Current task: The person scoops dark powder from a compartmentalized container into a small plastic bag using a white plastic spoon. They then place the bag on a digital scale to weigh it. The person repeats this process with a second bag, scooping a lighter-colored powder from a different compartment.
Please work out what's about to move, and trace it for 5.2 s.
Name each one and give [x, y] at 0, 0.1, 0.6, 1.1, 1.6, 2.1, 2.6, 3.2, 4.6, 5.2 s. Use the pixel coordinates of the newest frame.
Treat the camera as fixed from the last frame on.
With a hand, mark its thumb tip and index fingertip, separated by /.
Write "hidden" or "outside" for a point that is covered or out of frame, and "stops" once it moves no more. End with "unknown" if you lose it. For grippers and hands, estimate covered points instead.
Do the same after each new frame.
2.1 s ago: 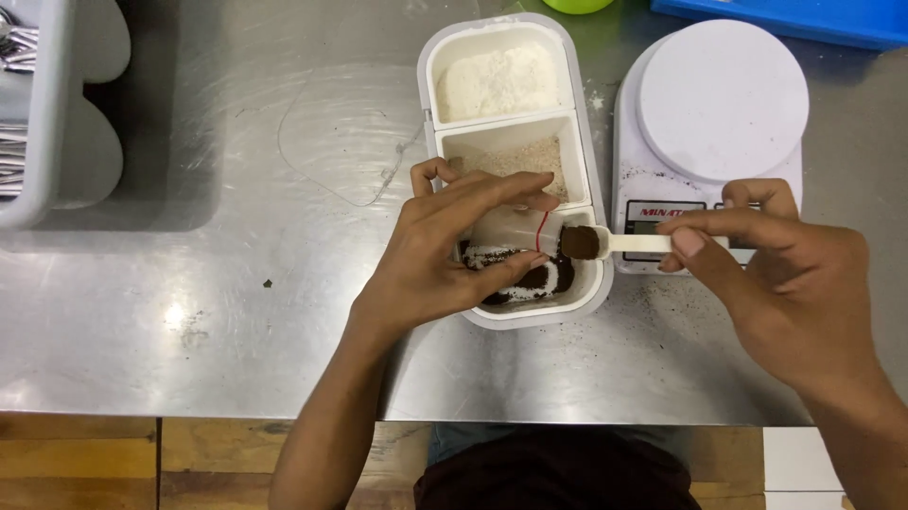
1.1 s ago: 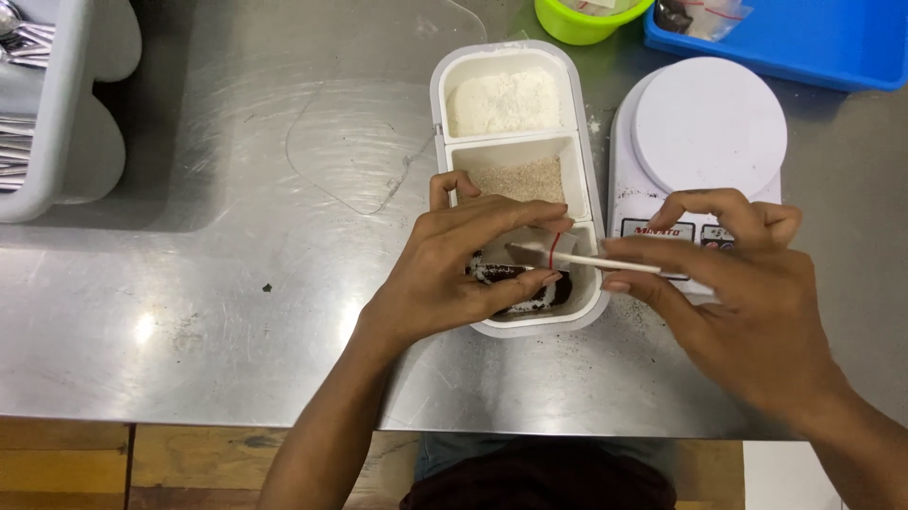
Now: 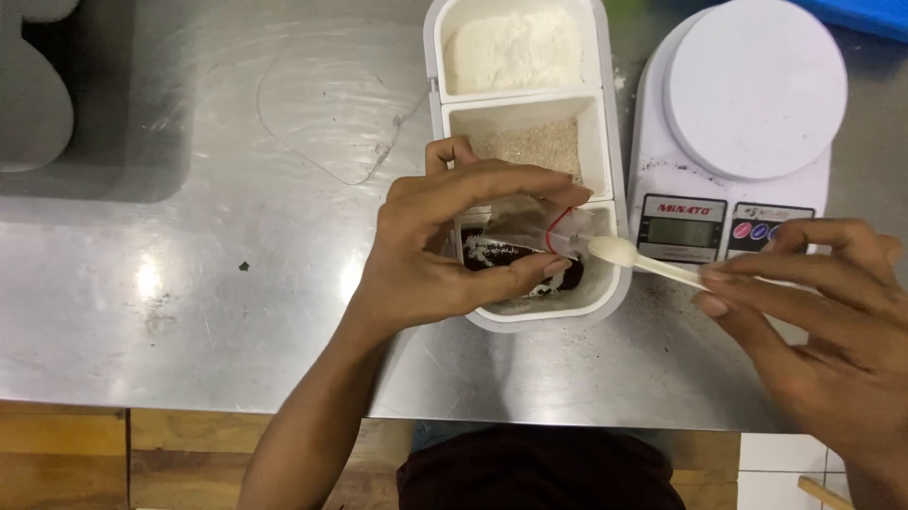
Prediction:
white plastic spoon: [664, 269] [642, 262] hidden hidden hidden hidden hidden hidden hidden hidden
left hand: [571, 267]/[566, 184] [569, 271]/[559, 178] [556, 255]/[549, 188] [559, 269]/[545, 181] [558, 268]/[542, 176] [554, 271]/[541, 173] [556, 277]/[543, 178] [556, 282]/[542, 183] [553, 280]/[540, 189] [550, 279]/[534, 183]
right hand: [700, 293]/[711, 279] [674, 284]/[676, 266] [540, 295]/[544, 292] [548, 269]/[550, 274] [535, 252]/[559, 273] [538, 256]/[536, 260] [567, 253]/[560, 281] [603, 229]/[600, 279] [564, 249]/[574, 276] [580, 249]/[606, 282]

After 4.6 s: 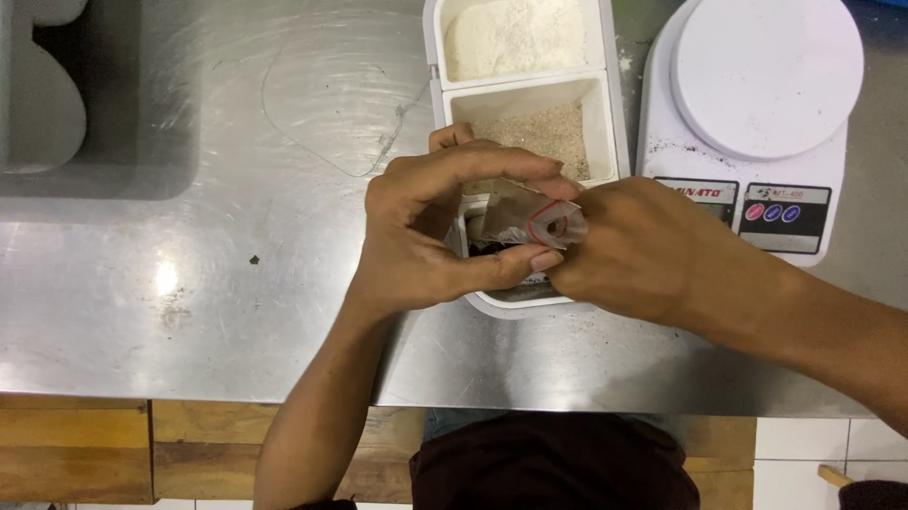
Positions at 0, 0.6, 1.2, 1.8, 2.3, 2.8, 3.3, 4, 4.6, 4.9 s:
small clear zip bag with red seal: [533, 220] [532, 217] [534, 216] [529, 210] [530, 215] [521, 204] [528, 209] stops
right hand: [574, 233]/[585, 259] [590, 232]/[618, 264] [610, 242]/[609, 257] [559, 254]/[579, 257] [607, 240]/[600, 242] [590, 249]/[602, 273] [631, 232]/[605, 259] [624, 251]/[593, 253] [650, 219]/[636, 251] [583, 242]/[610, 255]

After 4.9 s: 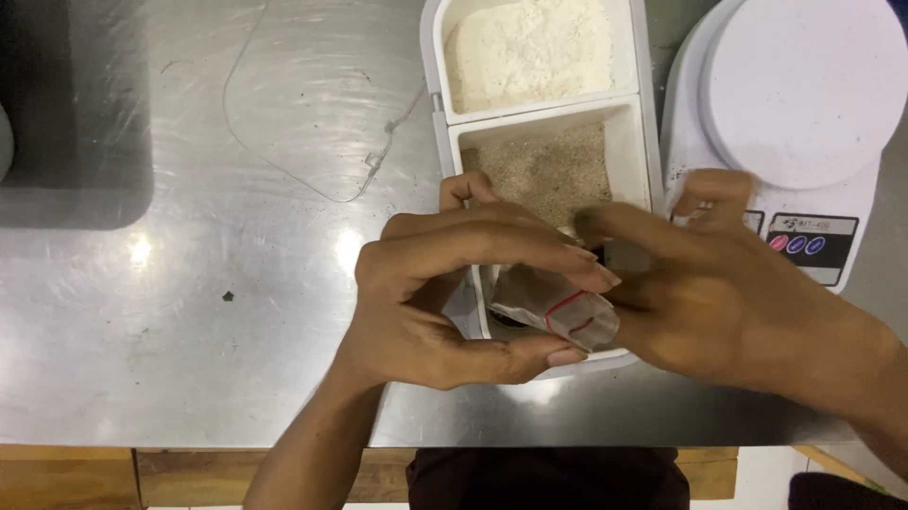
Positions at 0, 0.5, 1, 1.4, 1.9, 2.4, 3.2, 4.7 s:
white plastic spoon: hidden hidden hidden hidden hidden hidden [727, 274] [656, 338]
small clear zip bag with red seal: [553, 307] [559, 308] [562, 303] [557, 309] [565, 316] [564, 318] [554, 280] [558, 316]
left hand: [590, 357]/[583, 270] [592, 357]/[585, 270] [592, 352]/[589, 269] [599, 366]/[593, 278] [607, 367]/[600, 286] [606, 373]/[600, 284] [590, 309]/[599, 243] [601, 327]/[637, 270]
right hand: [603, 291]/[632, 306] [643, 294]/[639, 302] [658, 312]/[633, 344] [735, 266]/[638, 268] [691, 294]/[640, 274] [613, 296]/[545, 309] [768, 273]/[724, 255] [687, 356]/[692, 327]

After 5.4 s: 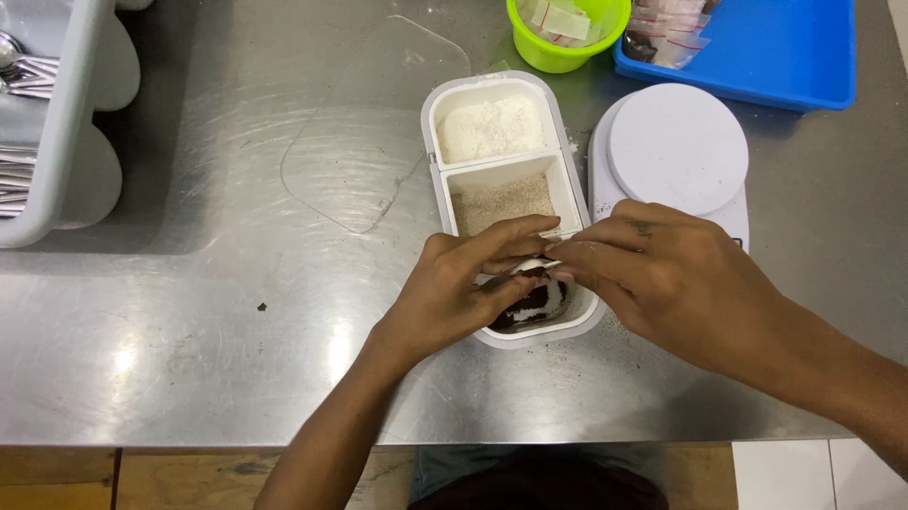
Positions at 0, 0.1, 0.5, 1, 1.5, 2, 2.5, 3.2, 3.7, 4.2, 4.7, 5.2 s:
white plastic spoon: [550, 264] [546, 263] [542, 263] [545, 267] [544, 273] [538, 271] [559, 261] [565, 260] [575, 261] [587, 275] stops
small clear zip bag with red seal: [514, 272] [513, 270] [510, 271] [524, 271] [529, 275] [527, 277] [540, 270] [540, 264] [540, 265] [552, 276] [547, 275] [545, 271]
left hand: [538, 284]/[552, 221] [540, 287]/[551, 217] [525, 288]/[555, 205] [524, 284]/[556, 217] [514, 278]/[557, 218] [515, 282]/[558, 222] [527, 259]/[560, 224] [519, 250]/[514, 258] [547, 278]/[551, 249] [558, 288]/[577, 258] [561, 292]/[587, 240] [549, 291]/[580, 236]
right hand: [564, 276]/[551, 245] [566, 271]/[550, 258] [572, 265]/[549, 261] [587, 270]/[560, 267] [588, 276]/[542, 264] [542, 275]/[543, 267] [579, 255]/[580, 259] [593, 246]/[591, 256] [605, 248]/[602, 262] [597, 281]/[604, 268] [599, 281]/[594, 276] [624, 263]/[602, 263]

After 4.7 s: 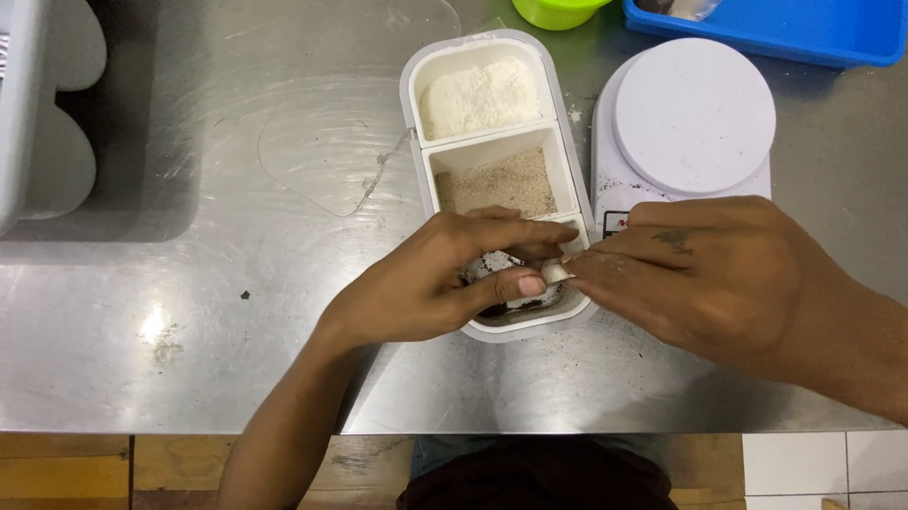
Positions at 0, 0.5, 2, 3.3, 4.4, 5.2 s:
small clear zip bag with red seal: [531, 269] [529, 264] [500, 245] [496, 241] [494, 233] [489, 232]
left hand: [544, 290]/[577, 228] [533, 288]/[570, 224] [511, 276]/[525, 200] [507, 271]/[520, 204] [506, 266]/[520, 194] [499, 259]/[520, 193]
right hand: [591, 274]/[584, 270] [617, 257]/[590, 259] [545, 287]/[555, 288] [627, 272]/[572, 264] [599, 270]/[559, 275] [616, 286]/[572, 255]

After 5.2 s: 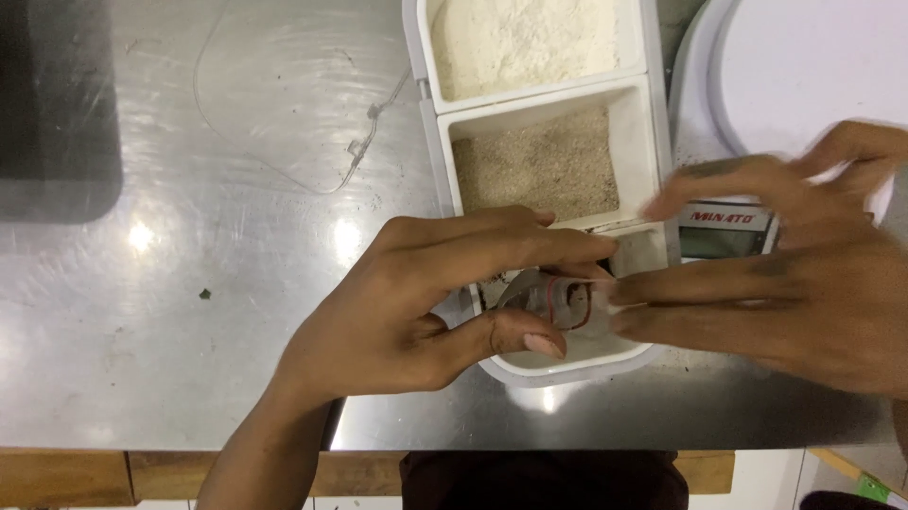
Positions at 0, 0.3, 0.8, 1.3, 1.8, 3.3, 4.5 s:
white plastic spoon: [610, 296] [622, 285] hidden hidden hidden [733, 313] [671, 350]
small clear zip bag with red seal: [546, 300] [544, 302] [559, 322] [563, 320] [555, 314] [606, 339] [575, 369]
left hand: [560, 344]/[599, 243] [553, 346]/[590, 242] [568, 358]/[595, 264] [573, 373]/[601, 258] [560, 337]/[600, 260] [620, 357]/[634, 293] [572, 382]/[644, 305]
right hand: [684, 323]/[632, 282] [650, 312]/[632, 287] [659, 305]/[648, 290] [606, 302]/[627, 329] [627, 306]/[631, 300] [787, 304]/[760, 284] outside/[799, 362]

